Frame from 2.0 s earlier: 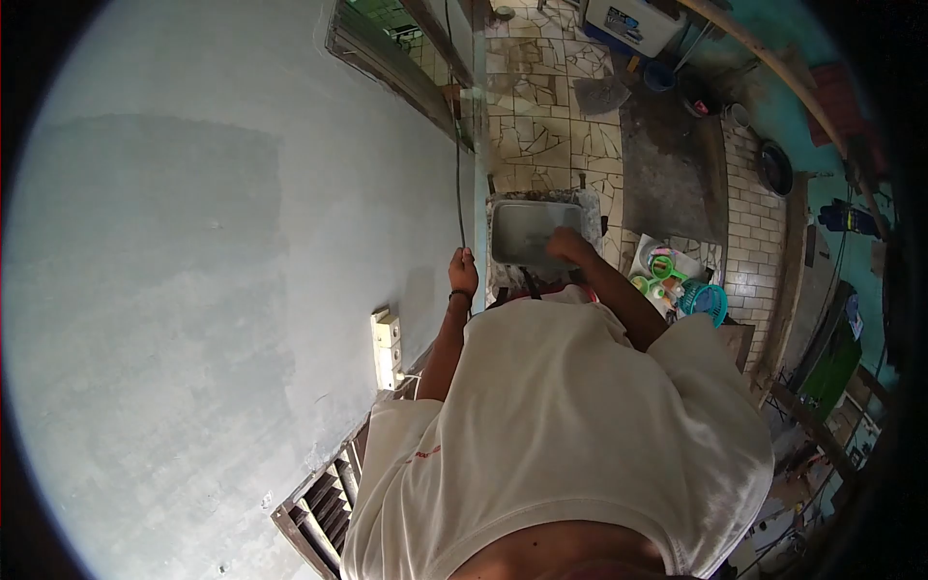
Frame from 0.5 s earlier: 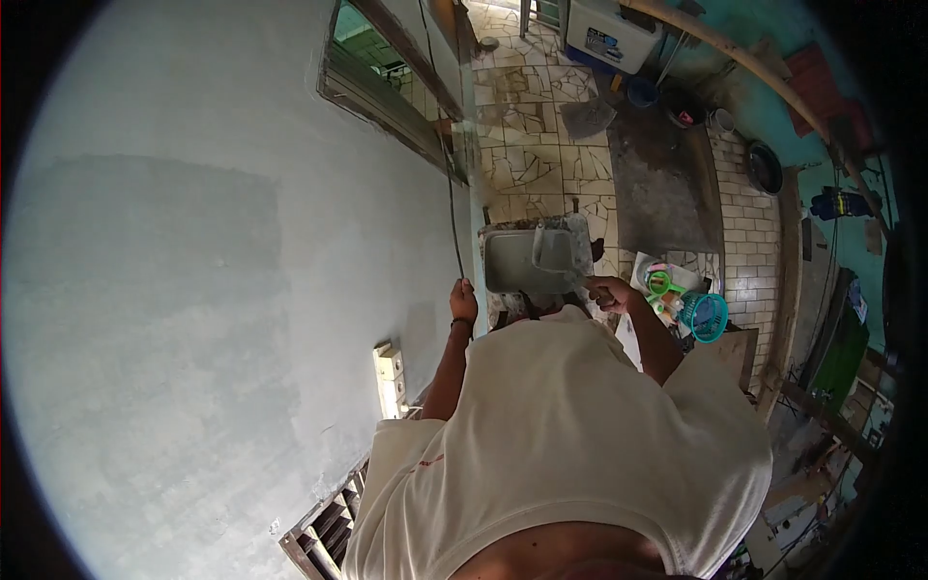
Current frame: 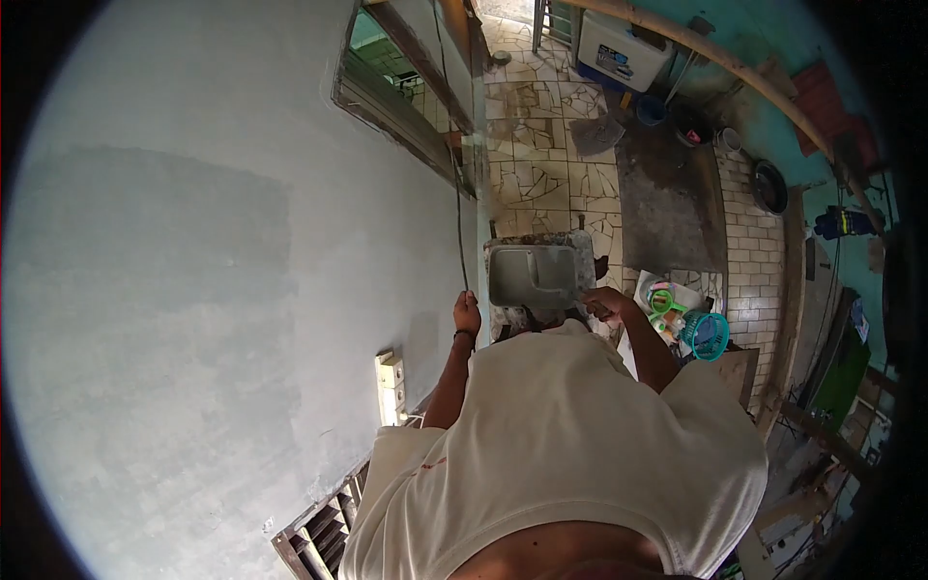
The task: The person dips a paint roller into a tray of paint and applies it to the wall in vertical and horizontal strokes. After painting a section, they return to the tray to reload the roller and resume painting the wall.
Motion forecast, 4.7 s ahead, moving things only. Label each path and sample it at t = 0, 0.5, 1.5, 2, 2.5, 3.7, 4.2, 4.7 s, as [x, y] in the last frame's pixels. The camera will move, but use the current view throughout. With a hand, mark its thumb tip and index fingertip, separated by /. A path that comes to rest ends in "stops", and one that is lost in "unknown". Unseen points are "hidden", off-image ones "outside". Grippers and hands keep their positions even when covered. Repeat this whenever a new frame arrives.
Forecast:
small paint roller: [552, 289] [559, 286] [554, 281] [499, 223] [203, 72] hidden hidden hidden
black electrical cable: [460, 220] [459, 221] [459, 220] [458, 213] [452, 176] [404, 157] [398, 140] [397, 144]
left hand: [468, 289]/[473, 301] [469, 289]/[473, 300] [468, 289]/[472, 300] [470, 290]/[473, 299] [467, 291]/[473, 298] [384, 286]/[387, 279] [376, 281]/[380, 274] [373, 285]/[376, 277]
right hand: [582, 296]/[585, 300] [584, 293]/[588, 299] [583, 286]/[589, 294] [536, 233]/[529, 239] [263, 74]/[244, 62] unknown

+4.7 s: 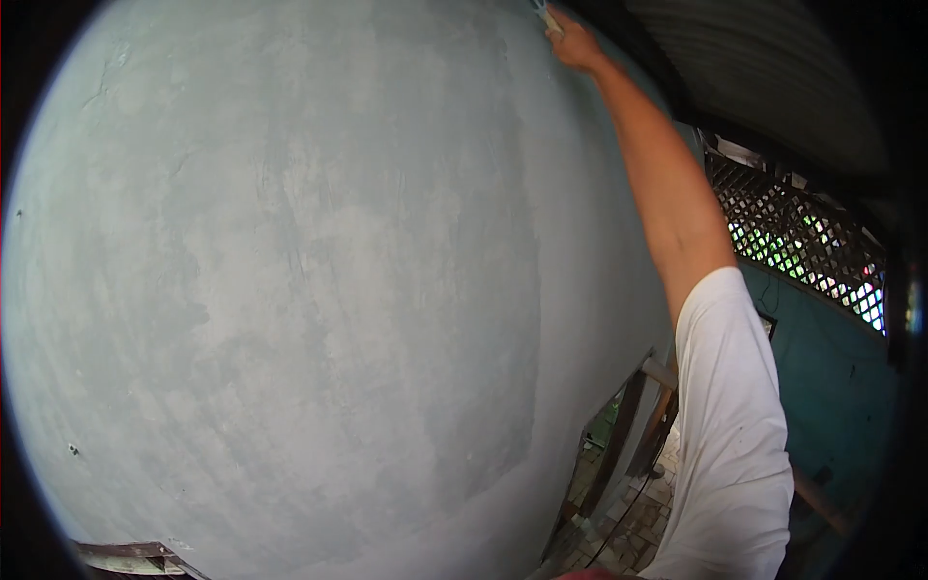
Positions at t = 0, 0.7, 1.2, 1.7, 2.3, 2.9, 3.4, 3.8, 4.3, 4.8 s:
small paint roller: [542, 10] [547, 24] [552, 43] [550, 11] [557, 35] [565, 54] [555, 26] [584, 131] [562, 45] [583, 132]
black electrical cable: [626, 510] [620, 517] [614, 514] [573, 496] [565, 489] [565, 482] [559, 469] [556, 475] [563, 481] [567, 487]
left hand: [515, 576]/[515, 572] [513, 575]/[512, 571] [508, 572]/[508, 569] [502, 572]/[502, 568] [500, 571]/[500, 567] [499, 569]/[499, 565] [499, 569]/[498, 564] [497, 570]/[496, 565] stops
right hand: [547, 31]/[548, 5] [569, 64]/[566, 34] [575, 86]/[574, 54] [553, 30]/[556, 8] [584, 76]/[577, 44] [591, 97]/[585, 63] [574, 60]/[572, 33] [615, 191]/[606, 152] [590, 99]/[588, 66] [612, 185]/[604, 144]

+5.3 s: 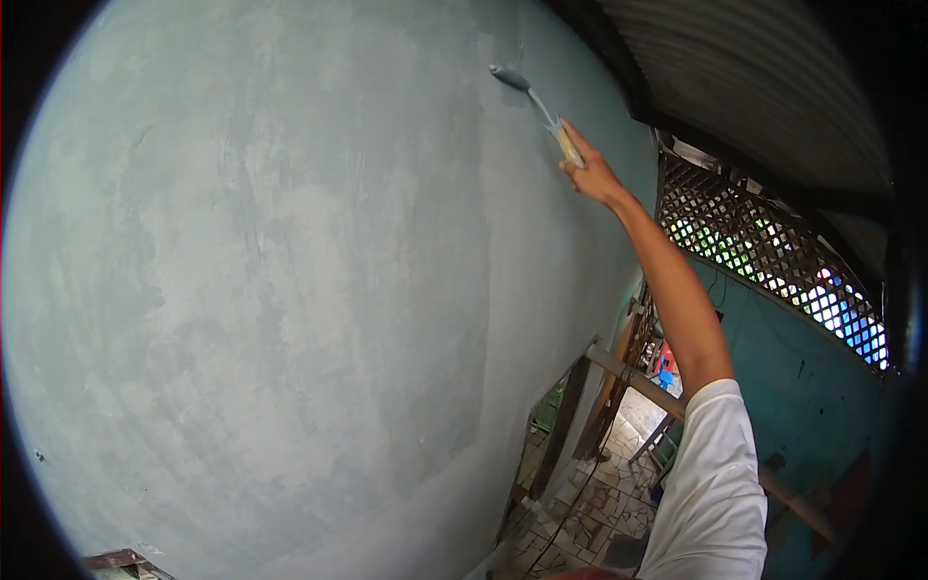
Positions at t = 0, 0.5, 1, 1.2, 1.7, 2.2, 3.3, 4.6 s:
small paint roller: [539, 106] [533, 76] [535, 60] [533, 58] [538, 81] [536, 124] [539, 185] [535, 125]
left hand: [451, 564]/[446, 558] [438, 557]/[431, 547] [372, 526]/[355, 491] [366, 516]/[347, 477] [333, 526]/[333, 481] [297, 464]/[338, 401] [319, 495]/[376, 449] [331, 508]/[364, 457]
right hand: [561, 162]/[561, 118] [552, 130]/[552, 87] [562, 102]/[554, 60] [557, 106]/[552, 64] [570, 127]/[558, 85] [578, 186]/[562, 138] [583, 247]/[566, 201] [567, 188]/[557, 142]

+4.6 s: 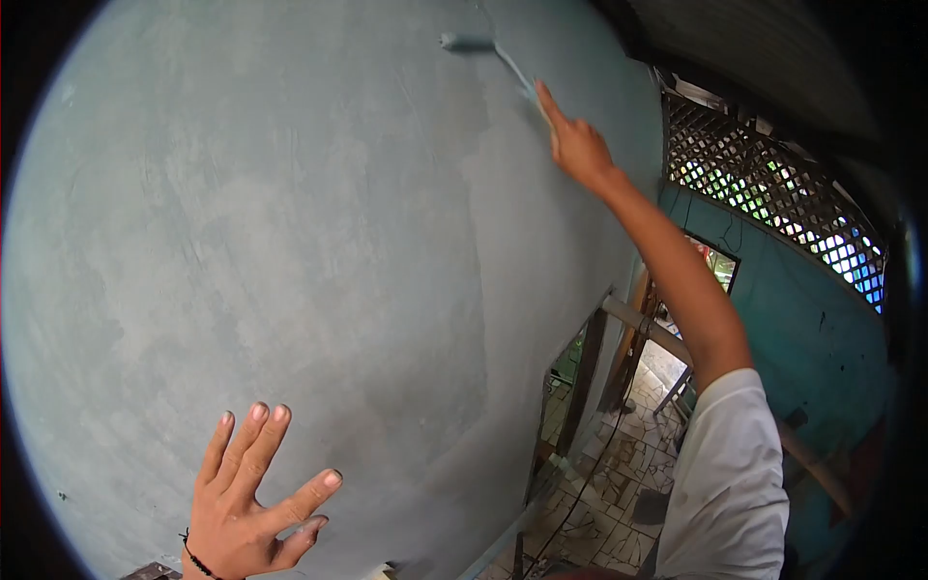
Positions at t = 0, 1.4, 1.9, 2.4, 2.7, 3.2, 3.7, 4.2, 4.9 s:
small paint roller: [512, 67] [519, 32] [543, 203] [532, 109] [538, 164] [546, 210] [526, 84] [542, 217] [539, 244]
left hand: [312, 526]/[333, 480] [285, 512]/[294, 464] [280, 518]/[287, 471] [291, 545]/[300, 491] [291, 536]/[301, 492] [301, 548]/[311, 492] [294, 536]/[302, 490] stops
right hand: [559, 134]/[540, 84] [562, 91]/[542, 42] [585, 260]/[568, 221] [574, 173]/[556, 121] [590, 223]/[567, 177] [588, 269]/[573, 224] [555, 147]/[550, 95] [577, 271]/[570, 233] [570, 297]/[559, 254]

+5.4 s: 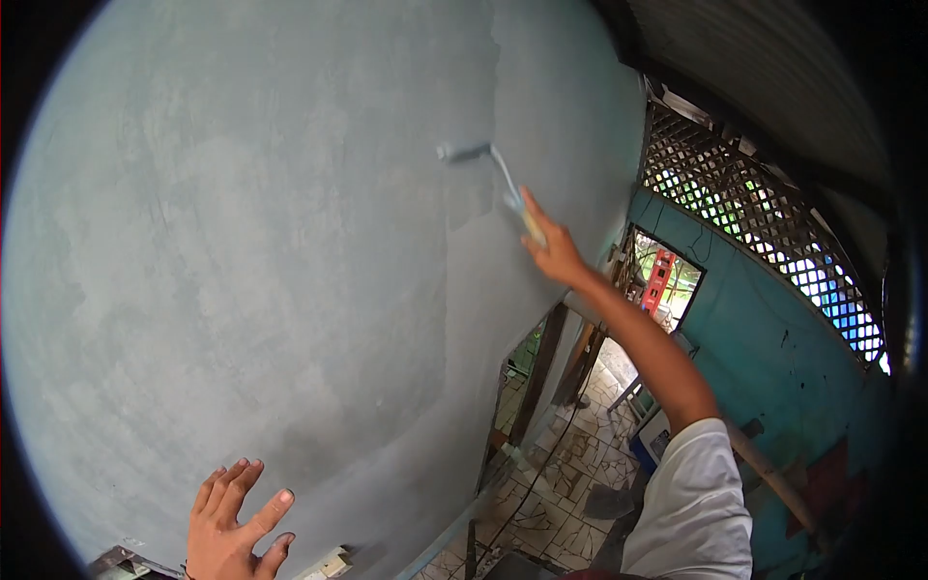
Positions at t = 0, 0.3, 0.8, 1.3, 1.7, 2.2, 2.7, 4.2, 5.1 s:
small paint roller: [505, 171] [501, 206] [490, 227] [490, 134] [493, 295] [498, 213] [494, 247] [505, 216] [513, 206]
left hand: [282, 536]/[286, 488] [280, 534]/[282, 487] [293, 534]/[298, 487] [289, 538]/[287, 490] [289, 539]/[286, 489] [284, 540]/[283, 489] [297, 519]/[305, 485] [313, 537]/[291, 474] [310, 528]/[289, 463]
right hand: [526, 235]/[526, 186] [539, 261]/[522, 218] [519, 286]/[510, 241] [512, 200]/[513, 144] [521, 341]/[513, 300] [522, 274]/[520, 227] [535, 306]/[519, 262] [523, 279]/[525, 232] [526, 265]/[530, 222]

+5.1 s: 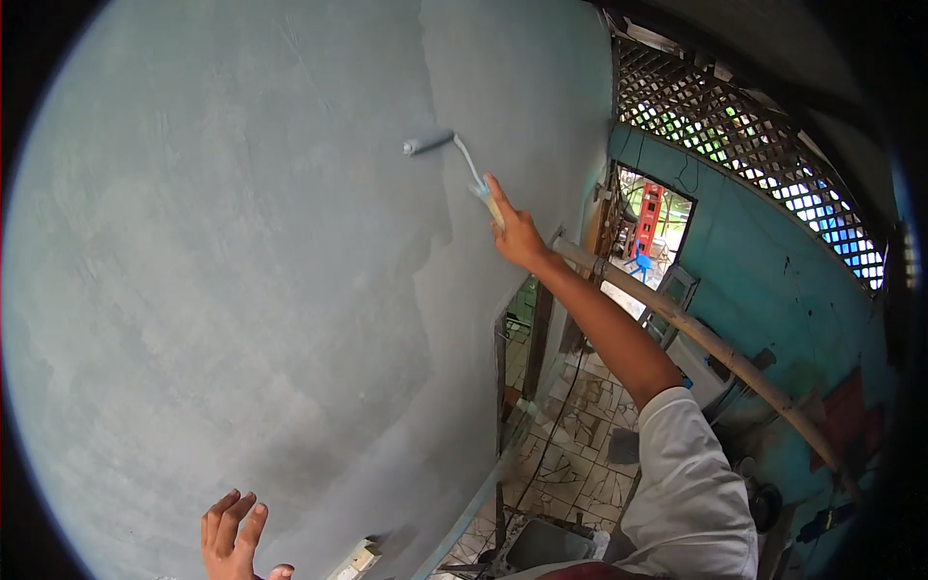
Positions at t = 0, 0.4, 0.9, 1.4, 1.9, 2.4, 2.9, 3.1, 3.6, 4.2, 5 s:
small paint roller: [468, 159] [482, 258] [471, 224] [463, 179] [471, 280] [470, 302] [452, 225] [465, 302] [441, 235] [452, 262] [448, 257]
left hand: [292, 565]/[259, 500] [284, 560]/[253, 500] [283, 564]/[255, 501] [292, 559]/[260, 500] [286, 572]/[253, 521] [301, 567]/[263, 512] [299, 576]/[264, 520] [297, 573]/[260, 518] [305, 574]/[268, 520] [298, 569]/[259, 515] [286, 570]/[249, 522]
right hand: [495, 223]/[491, 174] [516, 305]/[503, 265] [496, 279]/[493, 235] [493, 242]/[484, 193] [508, 327]/[491, 289] [510, 347]/[489, 311] [490, 289]/[476, 242] [508, 346]/[484, 311] [476, 298]/[463, 254] [485, 316]/[473, 278] [479, 312]/[468, 277]

